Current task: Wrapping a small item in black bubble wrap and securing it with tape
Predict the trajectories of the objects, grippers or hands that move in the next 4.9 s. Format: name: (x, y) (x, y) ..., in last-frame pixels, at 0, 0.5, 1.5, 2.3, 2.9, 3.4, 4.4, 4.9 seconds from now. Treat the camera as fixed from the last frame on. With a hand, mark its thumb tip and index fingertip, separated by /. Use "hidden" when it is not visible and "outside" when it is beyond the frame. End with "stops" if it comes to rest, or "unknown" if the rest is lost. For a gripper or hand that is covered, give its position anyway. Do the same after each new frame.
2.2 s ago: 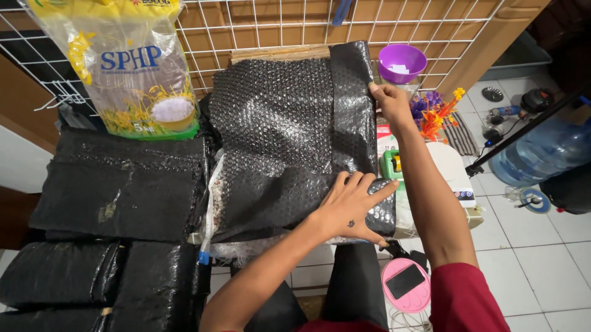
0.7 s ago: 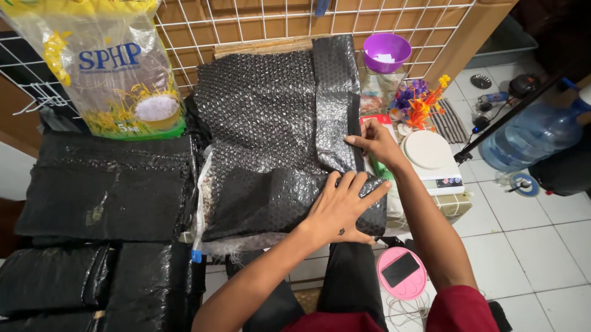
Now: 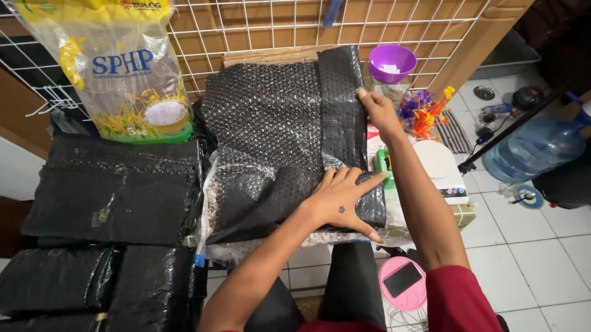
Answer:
black bubble wrap sheet: (291, 143) (290, 143) (297, 141) (292, 141) (287, 142) (284, 144) (284, 145) (279, 141)
left hand: (378, 244)/(384, 174) (375, 238)/(387, 174) (378, 238)/(392, 175) (374, 231)/(383, 169) (367, 174)/(367, 156) (357, 167)/(357, 157) (350, 182)/(341, 169) (342, 178)/(336, 175)
right hand: (361, 90)/(359, 98) (351, 89)/(362, 95) (365, 78)/(370, 85) (354, 137)/(362, 142) (349, 127)/(359, 134) (359, 151)/(358, 150) (356, 160)/(355, 156) (287, 178)/(284, 167)

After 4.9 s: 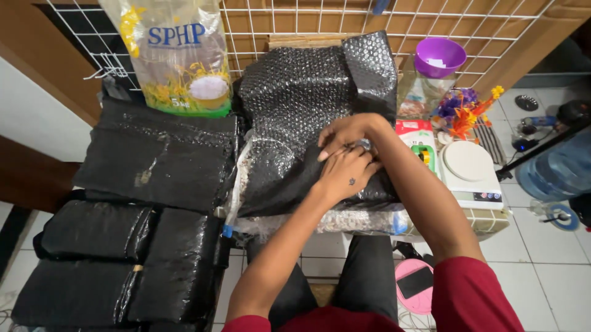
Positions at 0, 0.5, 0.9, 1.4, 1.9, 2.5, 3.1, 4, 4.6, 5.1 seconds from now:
left hand: (378, 163)/(371, 160) (373, 170)/(369, 145) (302, 214)/(302, 209) (289, 188)/(273, 171) (301, 172)/(306, 152) (309, 162)/(320, 147) (312, 148)/(325, 138) (310, 150)/(323, 153) (311, 138)/(314, 124) (296, 151)/(320, 140)
right hand: (322, 159)/(319, 150) (320, 157)/(316, 154) (325, 156)/(320, 150) (337, 154)/(331, 146) (336, 151)/(329, 143) (333, 149)/(330, 142) (335, 146)/(333, 139) (326, 146)/(326, 139) (334, 142)/(333, 135) (329, 147)/(328, 139)

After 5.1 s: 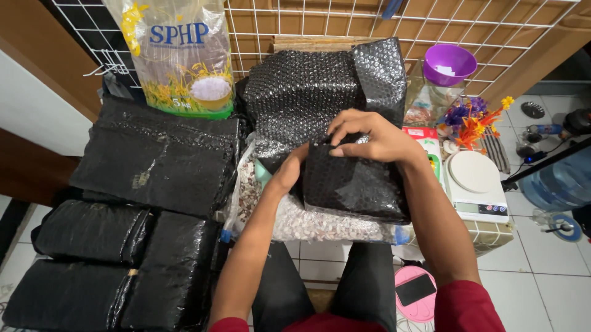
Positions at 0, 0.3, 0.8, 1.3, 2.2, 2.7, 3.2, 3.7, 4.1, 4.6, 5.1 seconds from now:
left hand: (300, 157)/(325, 146) (311, 161)/(322, 153) (322, 174)/(328, 164) (327, 166)/(328, 154) (321, 158)/(315, 131) (320, 158)/(329, 153) (316, 161)/(324, 157) (312, 160)/(319, 156) (308, 161)/(312, 147) (308, 162)/(297, 144) (315, 162)/(324, 150)
right hand: (335, 157)/(334, 150) (331, 155)/(330, 149) (330, 157)/(328, 154) (334, 154)/(332, 150) (328, 149)/(325, 140) (326, 152)/(326, 143) (332, 123)/(336, 121) (324, 169)/(320, 155) (305, 172)/(304, 147) (317, 174)/(308, 154) (330, 168)/(320, 159)

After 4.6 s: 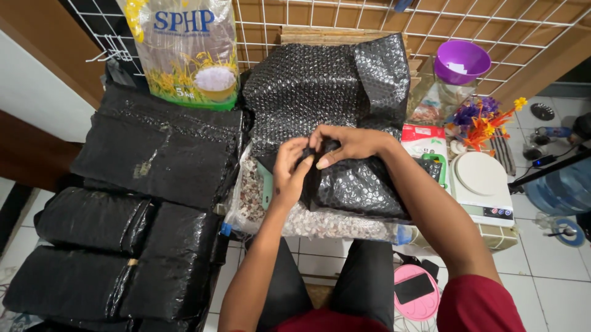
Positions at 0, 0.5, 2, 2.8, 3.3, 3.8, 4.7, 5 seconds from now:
black bubble wrap sheet: (333, 124) (336, 126) (338, 130) (342, 129) (340, 128) (352, 124) (353, 123) (363, 125)
left hand: (312, 157)/(302, 139) (319, 157)/(329, 146) (306, 167)/(290, 156) (319, 131)/(307, 131) (273, 94)/(254, 79) (293, 70)/(286, 51) (283, 65)/(291, 14) (319, 67)/(315, 16)
right hand: (321, 169)/(313, 149) (334, 163)/(325, 154) (349, 160)/(338, 150) (370, 159)/(353, 148) (362, 162)/(347, 151) (360, 164)/(346, 151) (356, 164)/(345, 154) (354, 165)/(344, 155)

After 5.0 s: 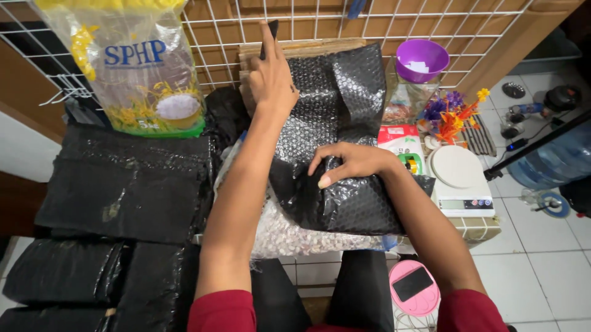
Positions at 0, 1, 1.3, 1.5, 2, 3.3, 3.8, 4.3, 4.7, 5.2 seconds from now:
left hand: (279, 85)/(266, 36) (275, 82)/(271, 50) (276, 103)/(270, 104) (279, 103)/(270, 105) (298, 108)/(291, 93) (297, 87)/(292, 59) (296, 107)/(289, 86) (290, 174)/(290, 163) (300, 174)/(292, 158) (309, 188)/(292, 155)
right hand: (324, 184)/(314, 174) (328, 183)/(317, 172) (327, 186)/(315, 171) (327, 186)/(315, 174) (327, 187)/(315, 173) (327, 188)/(315, 174) (327, 187)/(315, 174) (330, 192)/(316, 175) stops

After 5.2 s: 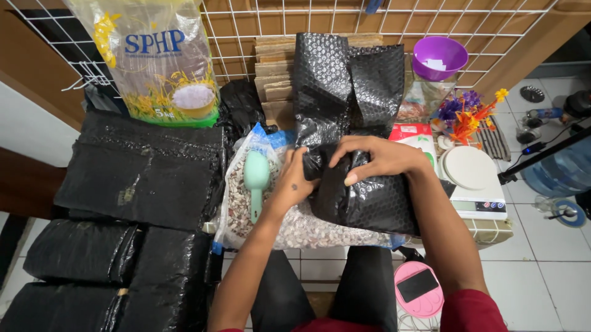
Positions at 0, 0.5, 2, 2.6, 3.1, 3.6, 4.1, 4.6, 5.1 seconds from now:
left hand: (321, 182)/(306, 148) (318, 181)/(328, 157) (307, 156)/(317, 139) (312, 127)/(305, 106) (314, 114)/(312, 96) (313, 89)/(309, 66) (317, 80)/(310, 62) (323, 85)/(319, 60) (320, 87)/(311, 42)
right hand: (348, 185)/(333, 167) (342, 190)/(328, 172) (315, 198)/(309, 183) (318, 197)/(311, 182) (320, 194)/(314, 179) stops

